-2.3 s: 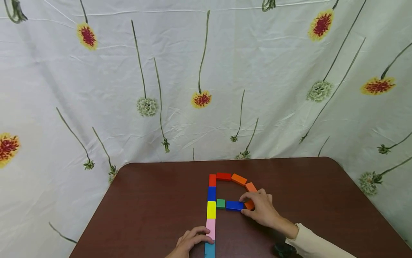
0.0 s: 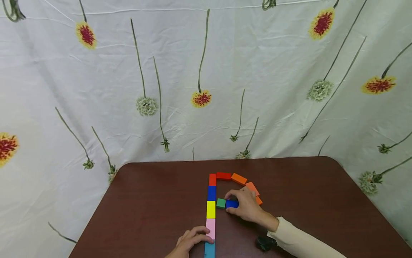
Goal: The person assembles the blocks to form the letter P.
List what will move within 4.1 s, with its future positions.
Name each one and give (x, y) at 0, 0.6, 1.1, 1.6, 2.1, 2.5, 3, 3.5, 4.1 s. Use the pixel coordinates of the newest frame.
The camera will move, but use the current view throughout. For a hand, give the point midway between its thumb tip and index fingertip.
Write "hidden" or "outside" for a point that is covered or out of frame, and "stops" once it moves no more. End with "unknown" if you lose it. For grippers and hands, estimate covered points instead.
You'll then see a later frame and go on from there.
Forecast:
right hand: (218, 205) (216, 205) (214, 204) (219, 203) (236, 203) stops

